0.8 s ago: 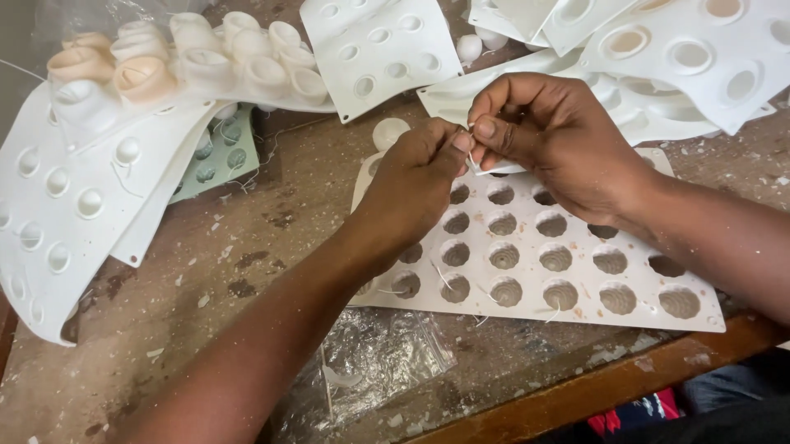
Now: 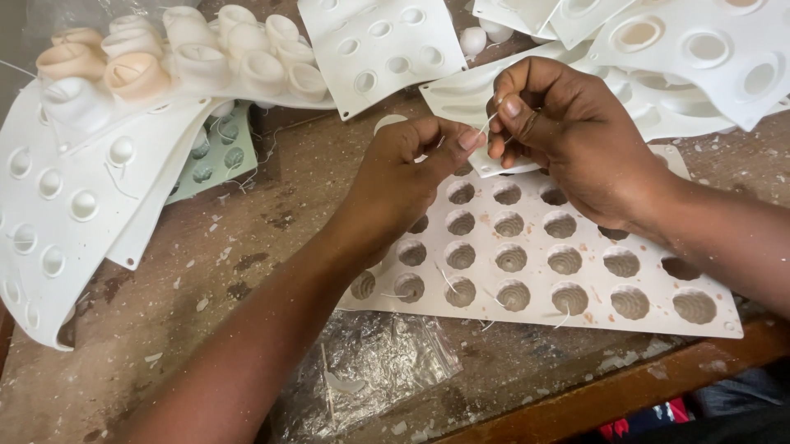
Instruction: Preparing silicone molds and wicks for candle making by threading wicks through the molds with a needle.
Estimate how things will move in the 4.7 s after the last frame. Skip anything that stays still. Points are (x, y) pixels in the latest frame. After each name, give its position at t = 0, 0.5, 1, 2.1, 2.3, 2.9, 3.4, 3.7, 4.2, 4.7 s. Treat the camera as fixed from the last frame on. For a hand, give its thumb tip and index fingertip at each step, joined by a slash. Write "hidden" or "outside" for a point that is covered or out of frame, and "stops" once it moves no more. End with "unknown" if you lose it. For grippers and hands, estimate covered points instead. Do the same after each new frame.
long metal needle: hidden (423, 132) (417, 129) (406, 117) (442, 124) (466, 115) (467, 118) (467, 119) (468, 121) (471, 127)
short white wick: (486, 125) (471, 151) (513, 134) (517, 124) (527, 98) hidden hidden hidden hidden hidden
left hand: (472, 136)/(474, 153) (470, 135)/(462, 136) (469, 144)/(466, 141) (466, 146)/(460, 141) (459, 132)/(478, 139) (475, 131)/(490, 147) (475, 134)/(492, 146) (477, 134)/(491, 147) (479, 134)/(492, 146) (486, 141)/(491, 153)
right hand: (509, 98)/(496, 109) (485, 143)/(474, 126) (491, 110)/(504, 120) (482, 137)/(493, 123) (491, 116)/(489, 111) (489, 112)/(477, 115) (488, 115)/(476, 119) (487, 114)/(475, 118) (487, 114)/(474, 118) (488, 116)/(479, 124)

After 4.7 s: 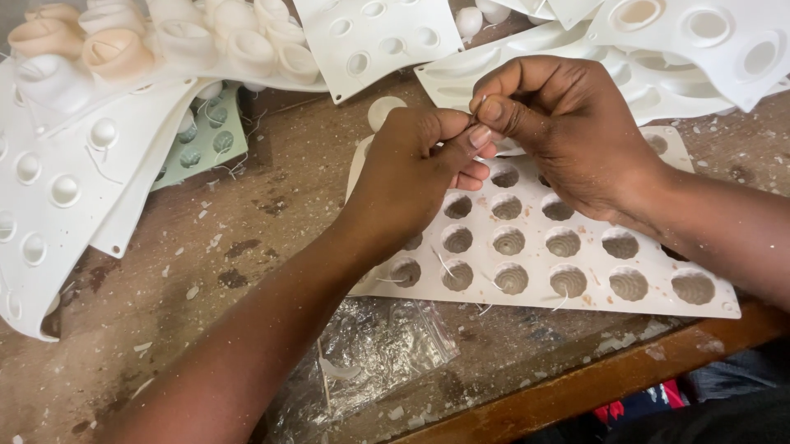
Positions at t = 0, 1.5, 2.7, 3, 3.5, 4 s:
pale pink silicone mold with ridged cavities: (533, 226) (533, 226) (533, 226) (533, 226) (552, 206) (573, 201)
long metal needle: (472, 118) (498, 189) (480, 202) (513, 185) (784, 219) (673, 287)
short white wick: hidden (477, 103) (508, 157) (632, 225) (784, 310) (733, 384)
left hand: (487, 132)/(491, 145) (482, 98)/(482, 105) (476, 147)/(493, 154) (504, 126)/(503, 134) (634, 302)/(626, 288) (646, 199)/(626, 227)
right hand: (489, 107)/(480, 115) (495, 121)/(483, 136) (510, 183)/(463, 189) (557, 136)/(537, 140) (768, 264)/(762, 250) (702, 343)/(686, 291)

